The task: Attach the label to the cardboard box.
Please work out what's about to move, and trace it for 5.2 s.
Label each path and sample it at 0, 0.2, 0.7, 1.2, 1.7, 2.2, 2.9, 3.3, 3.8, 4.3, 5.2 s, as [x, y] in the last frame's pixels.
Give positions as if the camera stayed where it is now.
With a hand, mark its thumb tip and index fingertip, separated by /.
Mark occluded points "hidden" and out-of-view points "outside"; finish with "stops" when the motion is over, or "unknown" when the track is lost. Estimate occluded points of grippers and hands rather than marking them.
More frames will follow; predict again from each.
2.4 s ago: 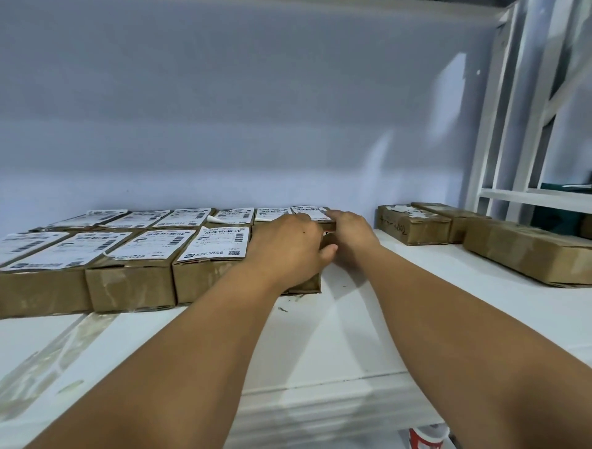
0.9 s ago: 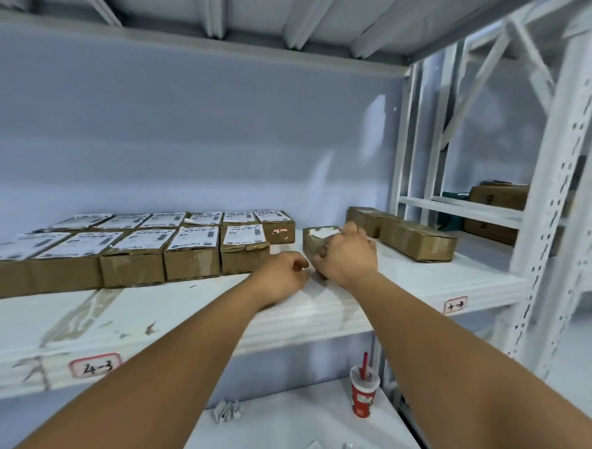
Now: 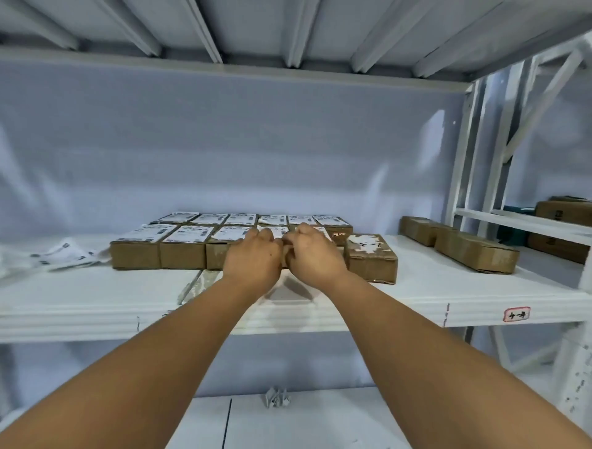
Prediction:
white shipping label: [67, 252] [67, 252] [60, 251] [61, 253] [56, 219] [67, 211] [185, 246] [260, 268] [258, 286] [265, 290] [272, 291]
left hand: [273, 250]/[276, 242] [210, 247]/[216, 240] [32, 274]/[46, 263] [37, 266]/[44, 271] [26, 241]/[40, 242] [56, 246]/[66, 229] [155, 233]/[162, 221] [243, 244]/[242, 233] [253, 260]/[261, 240] [259, 260]/[262, 255] [256, 256]/[262, 259]
right hand: [290, 248]/[284, 243] [238, 249]/[229, 240] [105, 276]/[87, 274] [79, 278]/[74, 269] [80, 275]/[88, 276] [69, 224]/[68, 240] [212, 208]/[199, 233] [263, 241]/[259, 245] [266, 257]/[265, 260] [263, 254]/[267, 265] [267, 258]/[273, 266]

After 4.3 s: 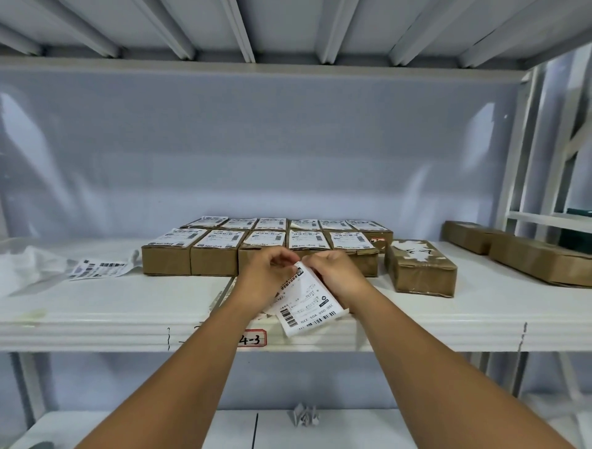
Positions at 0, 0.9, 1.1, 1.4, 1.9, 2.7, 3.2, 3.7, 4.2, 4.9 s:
white shipping label: [306, 301] [313, 302] [314, 303] [318, 299] [321, 288] [320, 292] [325, 302] [325, 303] [322, 303] [321, 298]
left hand: [297, 267]/[302, 262] [294, 262]/[301, 266] [294, 261]/[299, 264] [300, 261]/[302, 266] [298, 279]/[307, 267] [305, 276]/[314, 254] [302, 273]/[309, 259] [305, 267]/[311, 236] [291, 266]/[299, 264] [290, 277]/[296, 271]

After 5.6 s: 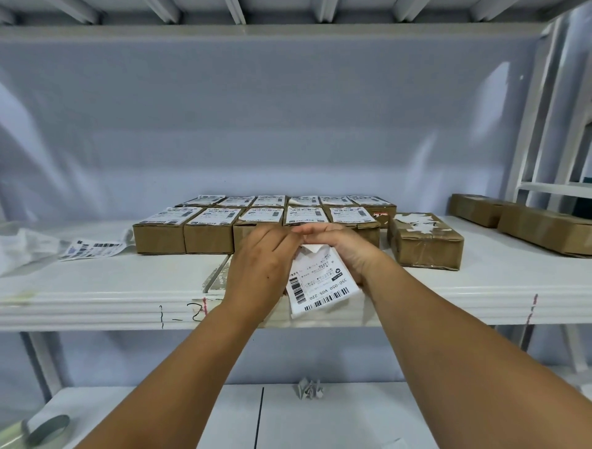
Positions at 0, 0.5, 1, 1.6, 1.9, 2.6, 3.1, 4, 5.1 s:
white shipping label: [319, 280] [316, 276] [317, 271] [267, 252] [278, 231] [301, 233] [294, 234] [283, 233] [234, 243]
translucent label backing paper: hidden hidden hidden hidden [295, 241] [307, 262] [307, 256] [314, 233] [293, 239]
left hand: [290, 244]/[295, 239] [283, 245]/[290, 249] [288, 249]/[299, 249] [280, 234]/[269, 234] [278, 252]/[274, 242] [271, 228]/[268, 242] [269, 229]/[267, 241] [258, 227]/[255, 237] [211, 234]/[202, 243]
right hand: [298, 243]/[290, 234] [303, 242]/[304, 232] [309, 238]/[310, 228] [301, 248]/[285, 227] [290, 242]/[292, 237] [304, 238]/[285, 235] [305, 238]/[298, 237] [309, 231]/[311, 235] [306, 232]/[309, 237]

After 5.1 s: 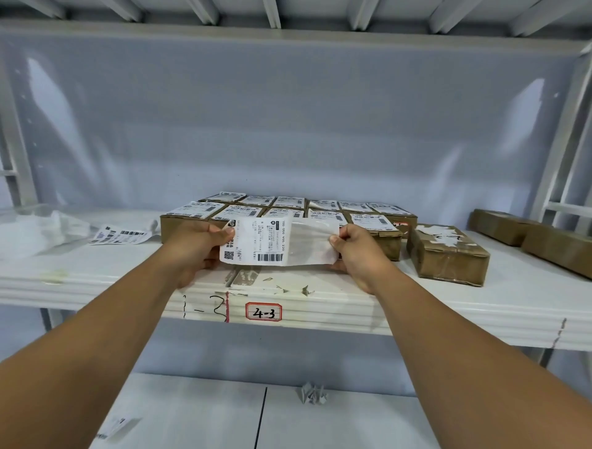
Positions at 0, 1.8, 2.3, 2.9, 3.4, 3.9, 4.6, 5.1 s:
white shipping label: [256, 241] hidden hidden [180, 218] [248, 209] [359, 206] [447, 214] [463, 199]
translucent label backing paper: [313, 242] [80, 217] [69, 235] [69, 235] [69, 235] [69, 235] hidden hidden
right hand: [327, 236]/[330, 241] [87, 201]/[82, 213] [56, 241]/[76, 220] [148, 173]/[155, 172] [245, 201]/[259, 184] [406, 192]/[403, 188] [478, 195]/[483, 185] [482, 194]/[497, 175]

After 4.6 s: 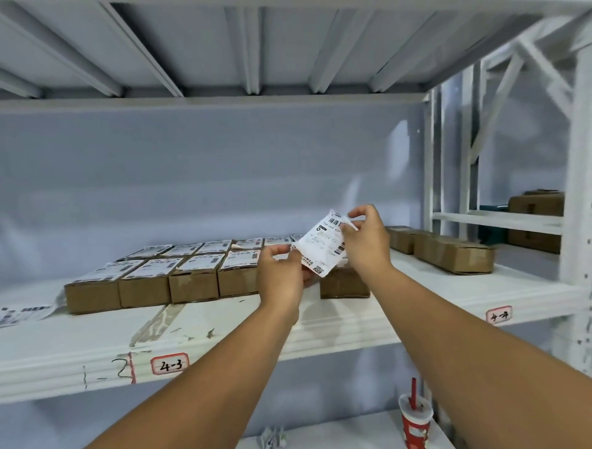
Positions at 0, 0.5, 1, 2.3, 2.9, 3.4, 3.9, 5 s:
white shipping label: [325, 243] [341, 227] [337, 232] [339, 243] [339, 242] [337, 246] stops
left hand: [293, 252]/[294, 248] [316, 240]/[322, 242] [314, 249]/[319, 253] [334, 253]/[327, 261] [330, 253]/[326, 259] [330, 257]/[326, 263] stops
right hand: [347, 223]/[348, 215] [359, 219]/[365, 203] [359, 231]/[363, 226] [347, 249]/[342, 236] [353, 251]/[341, 235] [352, 257]/[340, 237] [351, 255]/[340, 238] [350, 258]/[332, 242]

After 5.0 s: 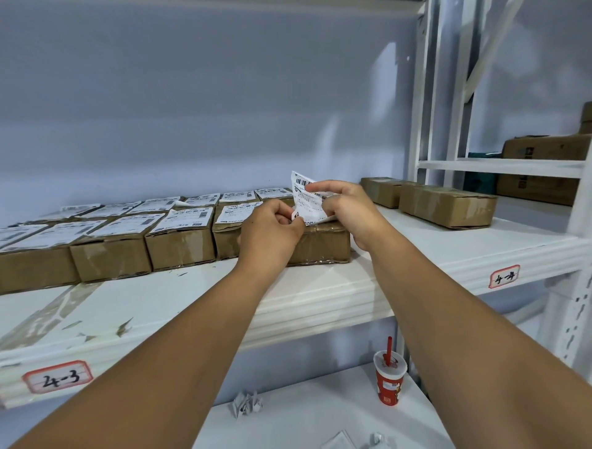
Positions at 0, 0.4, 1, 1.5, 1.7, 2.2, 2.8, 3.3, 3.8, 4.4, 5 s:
white shipping label: [311, 199] [307, 203] [311, 195] [322, 179] [322, 187] [326, 184] [315, 194] [315, 195] [313, 196] [313, 196] [317, 209]
left hand: [301, 215]/[297, 221] [313, 212]/[303, 221] [310, 213]/[300, 210] [309, 211]/[303, 216] [305, 214]/[290, 200] [318, 217]/[296, 184] [302, 213]/[302, 214] [299, 217]/[303, 220] [300, 220]/[301, 227] stops
right hand: [326, 213]/[303, 193] [325, 216]/[302, 200] [330, 202]/[318, 168] [333, 198]/[339, 157] [335, 200]/[335, 162] [333, 194]/[334, 167] [328, 198]/[321, 170] [330, 196]/[321, 168] [327, 203]/[316, 168] [324, 203]/[313, 186] [320, 209]/[323, 212]

